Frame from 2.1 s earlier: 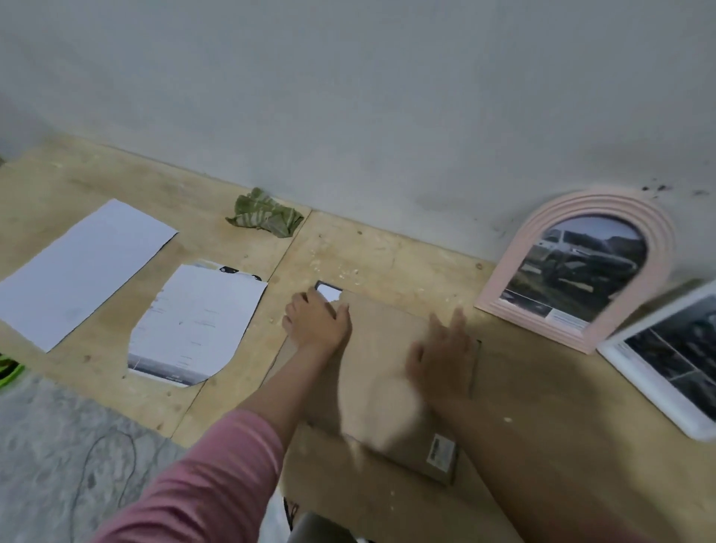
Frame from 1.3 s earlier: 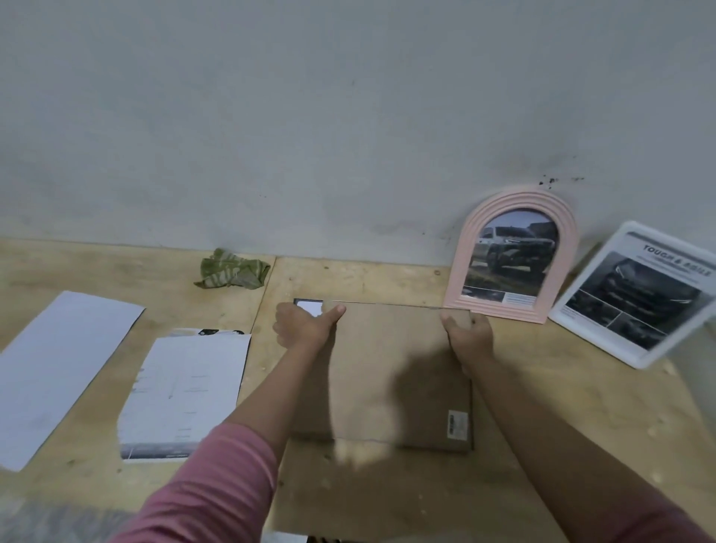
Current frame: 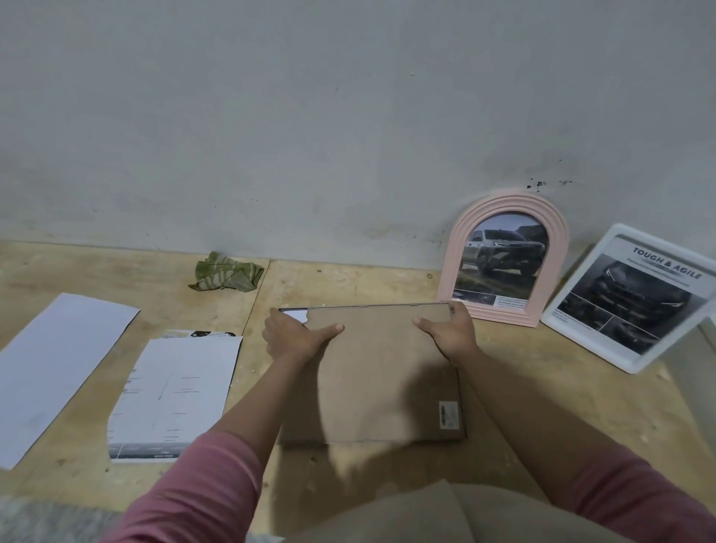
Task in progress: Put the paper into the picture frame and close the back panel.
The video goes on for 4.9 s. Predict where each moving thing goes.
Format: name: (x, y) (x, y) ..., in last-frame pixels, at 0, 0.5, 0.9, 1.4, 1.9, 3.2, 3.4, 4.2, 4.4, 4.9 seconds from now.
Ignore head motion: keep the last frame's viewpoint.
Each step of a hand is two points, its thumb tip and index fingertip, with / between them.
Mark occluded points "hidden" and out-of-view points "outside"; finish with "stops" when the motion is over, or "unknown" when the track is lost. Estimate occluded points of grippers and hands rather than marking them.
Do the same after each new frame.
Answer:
gray picture frame: (371, 372) (380, 390) (368, 392) (368, 392) (371, 396) (392, 373) (412, 319) (442, 345) (424, 331) (408, 318)
left hand: (340, 321)/(281, 317) (352, 360)/(300, 325) (373, 436)/(354, 370) (369, 436)/(357, 379) (330, 429)/(313, 382) (349, 322)/(339, 333) (354, 294)/(362, 316) (344, 348)/(364, 347) (328, 337)/(349, 335) (311, 314)/(336, 317)
right hand: (410, 317)/(435, 308) (422, 351)/(457, 328) (408, 422)/(426, 378) (417, 446)/(431, 387) (419, 435)/(434, 397) (344, 404)/(366, 349) (401, 371)/(421, 327) (597, 370)/(565, 363) (574, 345)/(545, 365) (517, 314)/(497, 330)

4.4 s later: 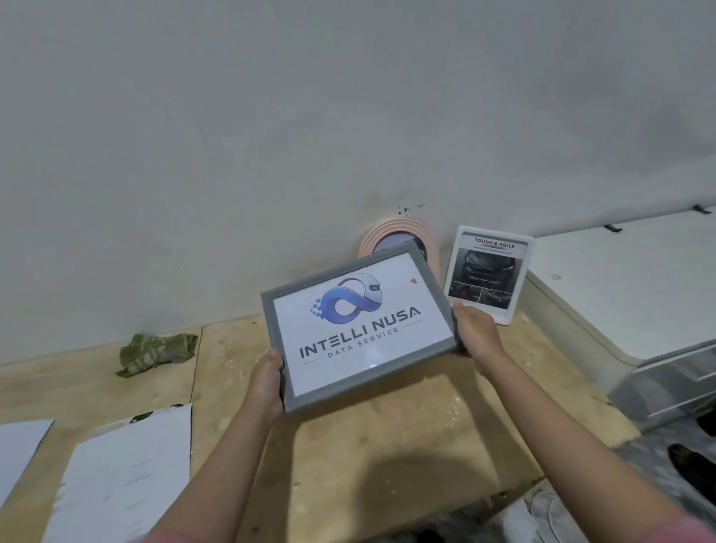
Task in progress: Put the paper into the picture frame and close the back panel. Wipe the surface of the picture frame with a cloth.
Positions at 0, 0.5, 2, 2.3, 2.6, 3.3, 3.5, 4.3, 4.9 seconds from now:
gray picture frame: (360, 326) (346, 324) (3, 436) (4, 438) (5, 433) (146, 363) (196, 342) (284, 338) (289, 326)
green cloth: (157, 353) (157, 353) (157, 353) (169, 349) (174, 333) (255, 324) (302, 349) (299, 367) (235, 364)
left hand: (284, 360)/(302, 352) (266, 342)/(286, 341) outside outside outside (57, 400)/(56, 416) (107, 373)/(110, 392) (198, 366)/(213, 374) (198, 377)/(218, 366)
right hand: (457, 298)/(446, 319) (421, 298)/(412, 316) (154, 361)/(139, 340) (180, 360)/(143, 350) (170, 336)/(161, 327) (263, 339)/(253, 329) (307, 359)/(293, 349) (309, 359)/(283, 355) (248, 369)/(207, 368)

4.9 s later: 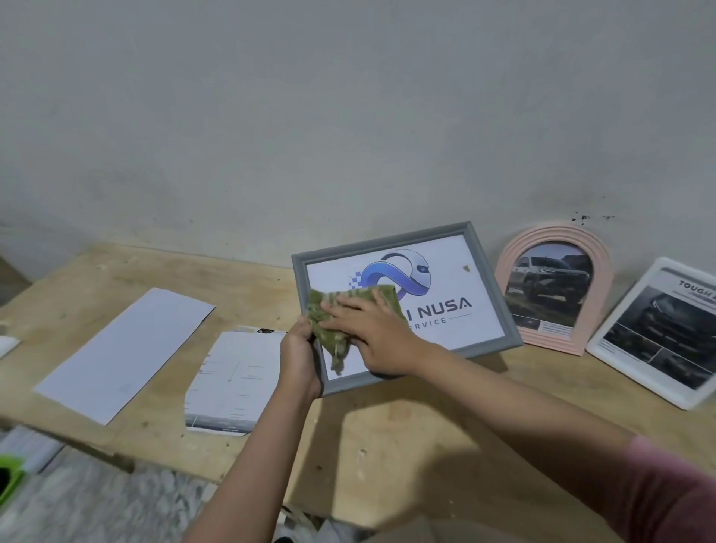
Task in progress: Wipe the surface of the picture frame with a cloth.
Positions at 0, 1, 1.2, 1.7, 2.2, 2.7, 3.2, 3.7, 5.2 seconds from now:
gray picture frame: (403, 306) (414, 283) (411, 296) (369, 303) (390, 290) (362, 280) (348, 262) (342, 274) (387, 309)
green cloth: (345, 320) (381, 367) (399, 369) (454, 317) (365, 371) (340, 346) (401, 276) (457, 244) (330, 248)
left hand: (313, 321)/(331, 318) (332, 310)/(355, 314) (325, 319)/(347, 321) (288, 313)/(305, 318) (307, 321)/(327, 322) (306, 334)/(316, 315) (293, 328)/(301, 311) (262, 320)/(281, 324) (294, 307)/(297, 333)
right hand: (354, 331)/(321, 316) (393, 402)/(356, 368) (407, 381)/(376, 376) (472, 335)/(446, 308) (365, 390)/(339, 380) (369, 364)/(340, 343) (428, 298)/(397, 271) (473, 282)/(468, 222) (352, 278)/(325, 230)

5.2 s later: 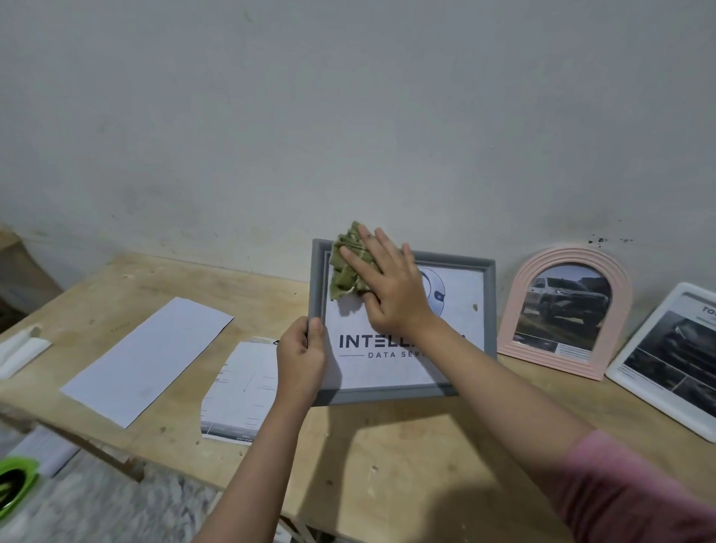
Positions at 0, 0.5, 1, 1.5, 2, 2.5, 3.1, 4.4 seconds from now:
gray picture frame: (403, 324) (390, 319) (375, 324) (350, 309) (353, 315) (372, 313) (349, 311) (370, 308)
green cloth: (349, 263) (455, 250) (464, 279) (482, 276) (437, 294) (433, 282) (387, 364) (322, 363)
left hand: (313, 318)/(315, 343) (300, 315)/(300, 343) (292, 328)/(300, 353) (262, 308)/(270, 334) (271, 323)/(272, 350) (291, 315)/(293, 345) (285, 320)/(291, 346) (275, 315)/(282, 342)
right hand: (369, 292)/(345, 246) (459, 274)/(461, 238) (464, 292)/(467, 295) (487, 292)/(490, 262) (455, 323)/(438, 279) (453, 307)/(440, 262) (388, 359)/(370, 338) (348, 376)/(304, 351)

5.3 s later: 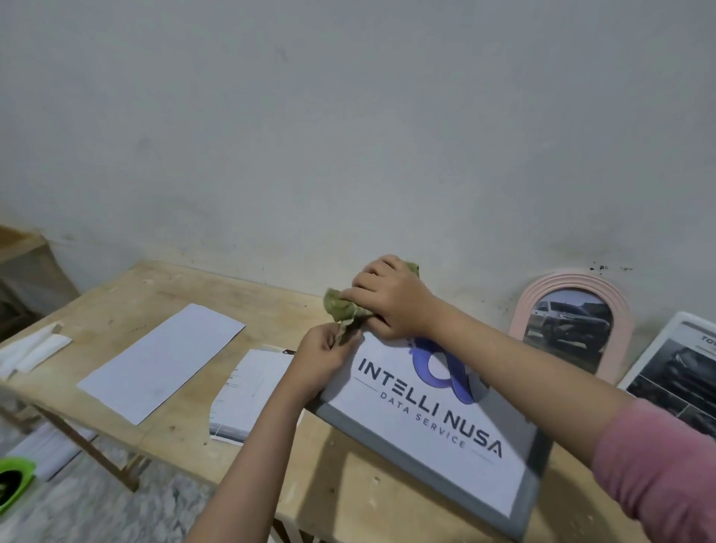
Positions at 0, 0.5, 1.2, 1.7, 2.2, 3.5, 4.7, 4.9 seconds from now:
gray picture frame: (436, 400) (425, 402) (423, 390) (421, 362) (403, 332) (389, 309) (382, 350) (387, 350)
green cloth: (349, 306) (360, 299) (394, 243) (380, 325) (352, 326) (370, 395) (474, 325) (464, 296)
left hand: (362, 330)/(349, 349) (374, 342)/(351, 349) (367, 342)/(357, 358) (340, 332)/(328, 362) (323, 306)/(348, 311) (301, 304)/(325, 318) (314, 313)/(311, 341) (313, 312)/(314, 336)
right hand: (366, 312)/(351, 295) (368, 297)/(381, 293) (395, 247)/(392, 259) (410, 326)/(375, 305) (362, 347)/(336, 306) (390, 423)/(342, 396) (471, 334)/(469, 329) (472, 315)/(466, 287)

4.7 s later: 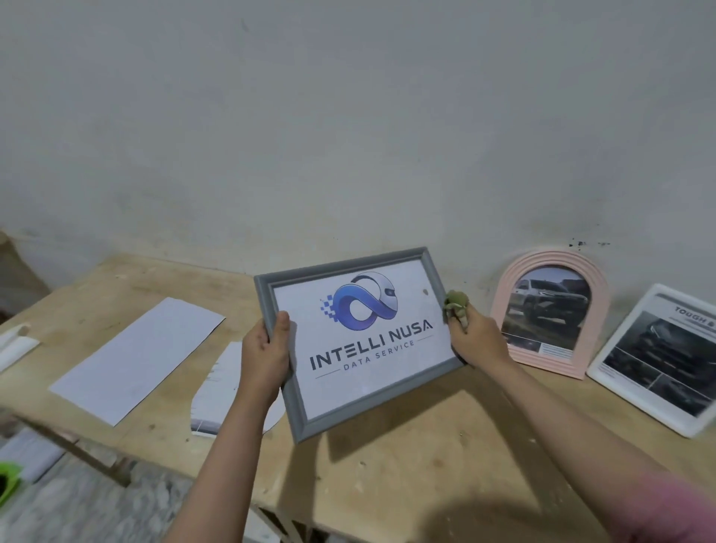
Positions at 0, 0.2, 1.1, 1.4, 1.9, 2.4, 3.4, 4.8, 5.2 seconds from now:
gray picture frame: (360, 338) (366, 338) (286, 288) (234, 284) (201, 300) (211, 300) (356, 290) (406, 284) (400, 283)
green cloth: (455, 307) (445, 279) (431, 335) (377, 315) (304, 274) hidden hidden (296, 281) (296, 281)
left hand: (287, 305)/(287, 332) (287, 303)/(290, 327) (215, 296)/(224, 318) (165, 284)/(173, 307) (125, 273)/(137, 288) (136, 277)/(153, 288) (292, 274)/(292, 276) (349, 273)/(344, 272) (346, 270)/(338, 269)
right hand: (452, 316)/(451, 311) (452, 298)/(446, 270) (417, 319)/(418, 322) (373, 293)/(364, 307) (311, 287)/(306, 280) (292, 301)/(292, 293) (443, 285)/(431, 294) (479, 289)/(479, 288) (474, 286)/(474, 285)

